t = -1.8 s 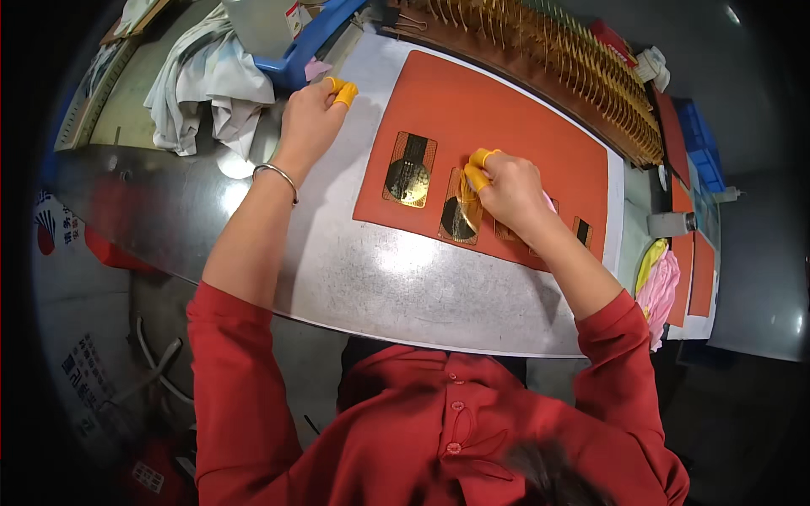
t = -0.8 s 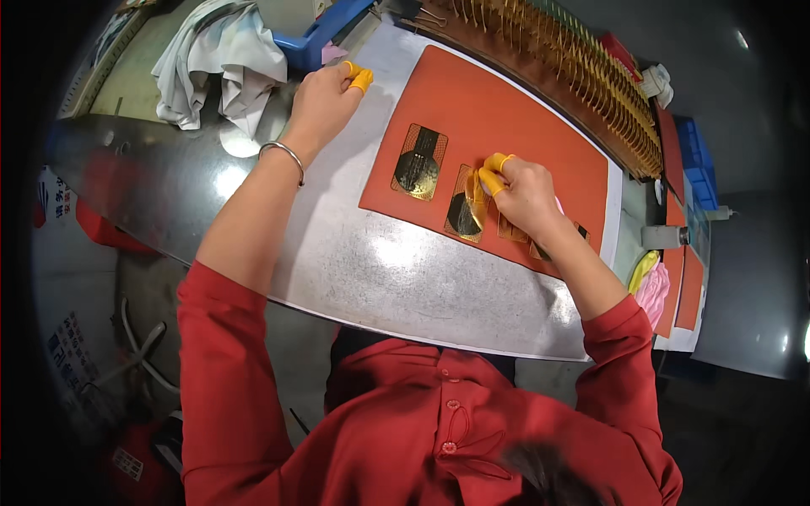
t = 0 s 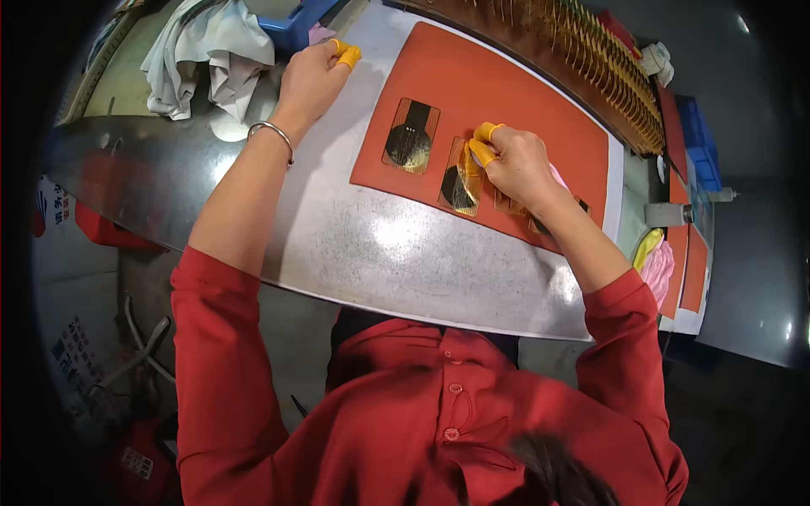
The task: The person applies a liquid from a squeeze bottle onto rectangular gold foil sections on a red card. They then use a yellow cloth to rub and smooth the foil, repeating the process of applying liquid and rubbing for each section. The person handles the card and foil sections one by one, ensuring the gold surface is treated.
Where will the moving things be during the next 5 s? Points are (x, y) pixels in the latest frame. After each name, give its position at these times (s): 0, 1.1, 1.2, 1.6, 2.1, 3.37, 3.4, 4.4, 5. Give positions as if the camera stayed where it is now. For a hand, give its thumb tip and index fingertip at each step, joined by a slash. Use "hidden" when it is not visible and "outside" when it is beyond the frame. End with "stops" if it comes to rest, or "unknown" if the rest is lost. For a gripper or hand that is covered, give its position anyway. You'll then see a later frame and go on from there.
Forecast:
grey rubbing pad with pink cloth: (554, 176) (547, 167) (547, 191) (548, 206) (497, 125) outside outside outside (651, 138)
translucent squeeze bottle: (272, 6) (272, 6) (272, 6) (272, 6) (272, 6) (272, 6) (272, 6) outside outside
left hand: (342, 59)/(342, 55) (340, 61)/(340, 57) (340, 62)/(339, 58) (343, 60)/(343, 57) (346, 64)/(342, 63) outside outside outside (421, 167)/(421, 70)
right hand: (471, 153)/(475, 150) (464, 150)/(467, 143) (456, 183)/(456, 171) (457, 201)/(458, 191) (408, 121)/(413, 116) outside outside outside (655, 93)/(639, 103)

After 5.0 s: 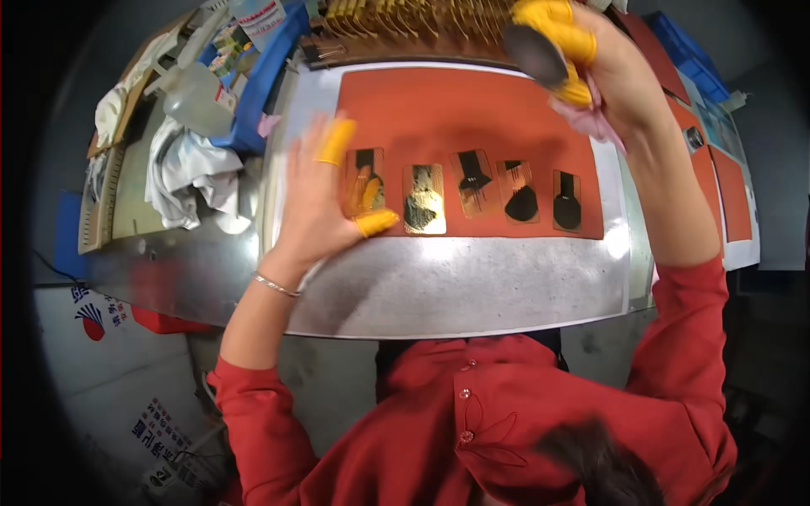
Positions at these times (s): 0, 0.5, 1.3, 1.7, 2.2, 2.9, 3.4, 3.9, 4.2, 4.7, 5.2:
grey rubbing pad with pink cloth: (559, 82) (611, 231) (529, 203) (564, 217) (567, 211) (567, 222) (568, 202) (562, 215) (560, 213) (565, 210) (570, 208)
rectangular gold foil plate: (424, 199) (422, 198) (423, 170) (419, 175) stops
left hand: (378, 205)/(339, 128) (409, 227)/(422, 157) (435, 185)/(436, 131) (326, 151)/(325, 137) (331, 157)/(330, 147) (324, 159)/(328, 148) stops
right hand: (533, 32)/(528, 52) (598, 192)/(595, 200) (510, 207)/(513, 202) (473, 193)/(480, 188) (477, 184)/(483, 184) (475, 182)/(483, 183) (476, 170)/(483, 172) (482, 195)/(485, 189) (482, 195)/(486, 190) (483, 163)/(487, 160) (486, 192)/(489, 189)

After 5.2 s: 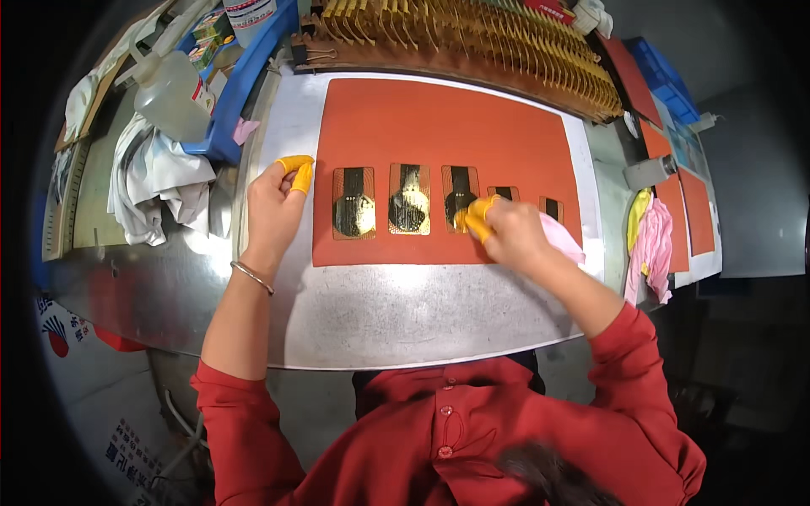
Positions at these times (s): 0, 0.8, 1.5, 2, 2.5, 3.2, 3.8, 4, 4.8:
grey rubbing pad with pink cloth: (557, 235) (528, 189) (537, 201) (548, 201) (543, 187) (545, 186) (549, 217) (543, 190) (543, 113)
left hand: (303, 174)/(306, 164) (298, 174)/(301, 166) (305, 168)/(306, 159) (310, 175)/(314, 162) (306, 177)/(309, 164) (307, 175)/(311, 161) (308, 174)/(309, 164) (307, 174)/(307, 164) (135, 173)/(100, 167)
right hand: (474, 218)/(477, 214) (448, 181)/(447, 171) (453, 190)/(449, 180) (468, 180)/(470, 174) (468, 172)/(472, 169) (468, 175)/(471, 169) (470, 223)/(468, 218) (466, 204)/(466, 198) (528, 63)/(516, 69)

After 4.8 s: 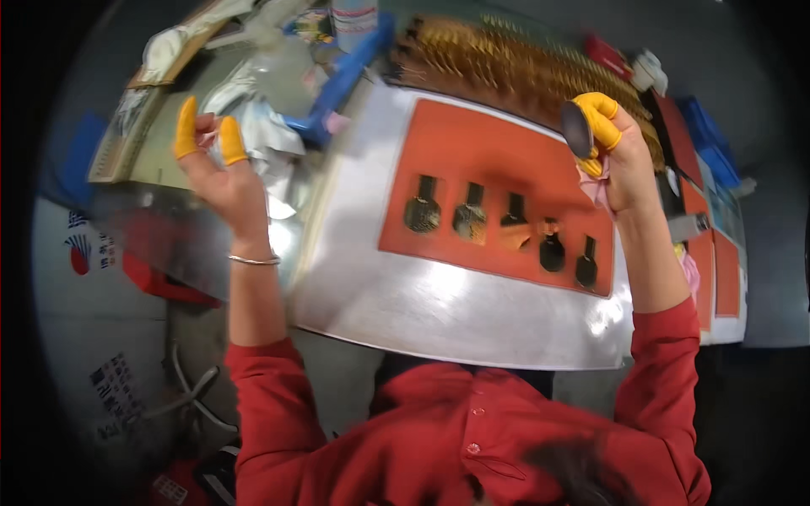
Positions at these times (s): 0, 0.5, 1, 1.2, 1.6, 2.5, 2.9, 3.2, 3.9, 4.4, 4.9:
grey rubbing pad with pink cloth: (586, 154) (350, 42) (338, 46) (335, 46) (542, 92) (622, 306) (588, 274) (608, 295) stops
left hand: (244, 123)/(211, 106) (313, 92)/(267, 73) (309, 90)/(275, 78) (306, 89)/(273, 80) (285, 98)/(244, 84) (556, 284)/(569, 230) (529, 267)/(544, 219) (468, 203)/(469, 164) (379, 165)/(377, 148) stops
right hand: (579, 115)/(570, 118) outside outside outside (558, 15)/(553, 29) (629, 275)/(625, 273) (570, 263)/(569, 262) (548, 258)/(554, 257) (548, 244)/(552, 246) (551, 233)/(555, 235) (547, 263)/(549, 259)

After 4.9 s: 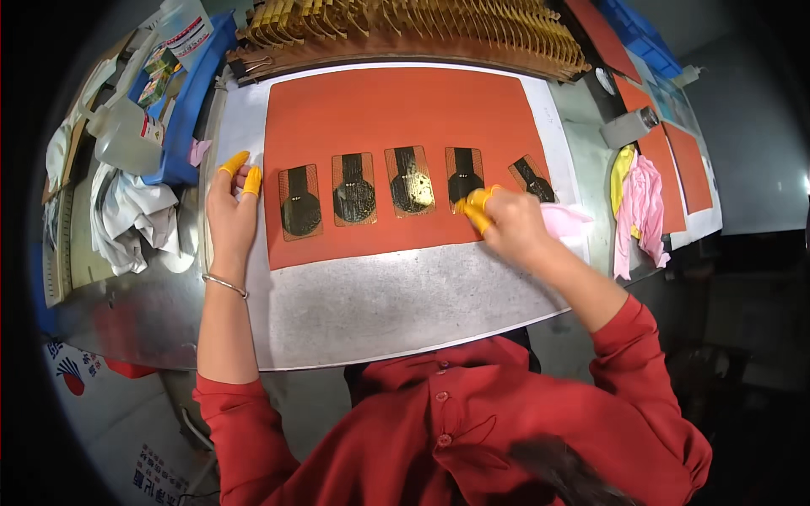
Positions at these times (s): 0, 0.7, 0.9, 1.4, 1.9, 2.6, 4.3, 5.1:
grey rubbing pad with pink cloth: (559, 220) (558, 195) (559, 199) (561, 195) (548, 167) hidden (544, 181) (574, 293)
rectangular gold foil plate: (533, 181) (533, 181) (533, 181) (533, 181) (533, 181) (533, 181) (533, 181) (571, 194)
left hand: (252, 172)/(248, 154) (254, 174)/(247, 152) (252, 177)/(247, 155) (255, 177)/(249, 155) (257, 178)/(250, 154) (255, 179)/(249, 156) (254, 180)/(246, 158) (527, 213)/(516, 148)
right hand: (474, 208)/(476, 203) (476, 174)/(475, 169) (476, 188)/(476, 182) (478, 180)/(478, 176) (472, 154)/(471, 150) (475, 145)/(475, 140) (466, 204)/(468, 198) (557, 300)/(557, 298)

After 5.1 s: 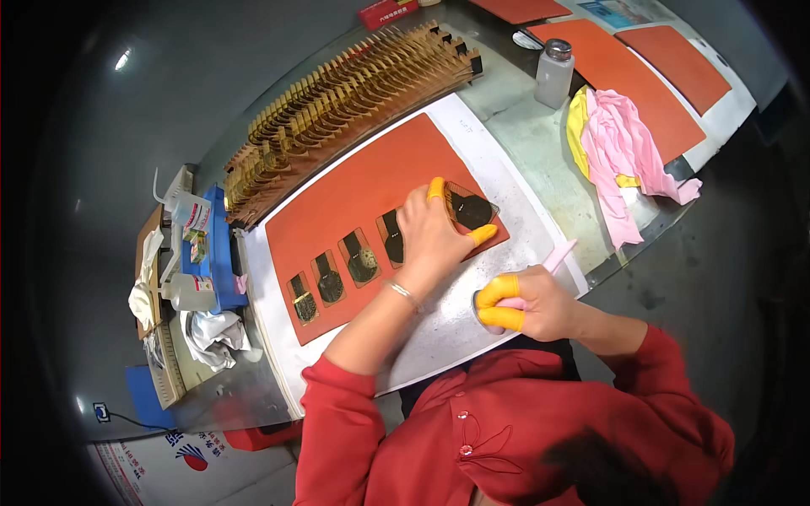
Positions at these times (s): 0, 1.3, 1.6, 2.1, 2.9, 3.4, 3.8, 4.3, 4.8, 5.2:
grey rubbing pad with pink cloth: (509, 304) (199, 255) (195, 254) (187, 261) (190, 242) (498, 200) (554, 210) (550, 206) (546, 192) (547, 197)
rectangular gold foil plate: (470, 207) hidden (437, 211) stops
left hand: (480, 232)/(435, 183) (207, 300)/(184, 308) (211, 283)/(190, 290) (210, 282)/(195, 290) (205, 292)/(187, 300) (261, 270)/(248, 261) (269, 271)/(261, 262) (269, 275)/(262, 266) (271, 273)/(267, 264) (272, 276)/(271, 267)
right hand: (486, 318)/(487, 315) (174, 231)/(174, 239) (176, 238)/(167, 244) (168, 244)/(162, 251) (161, 214)/(160, 229) (479, 205)/(483, 205) (473, 220)/(474, 216) (471, 219)/(473, 216) (465, 210)/(467, 206) (473, 222)/(476, 219)

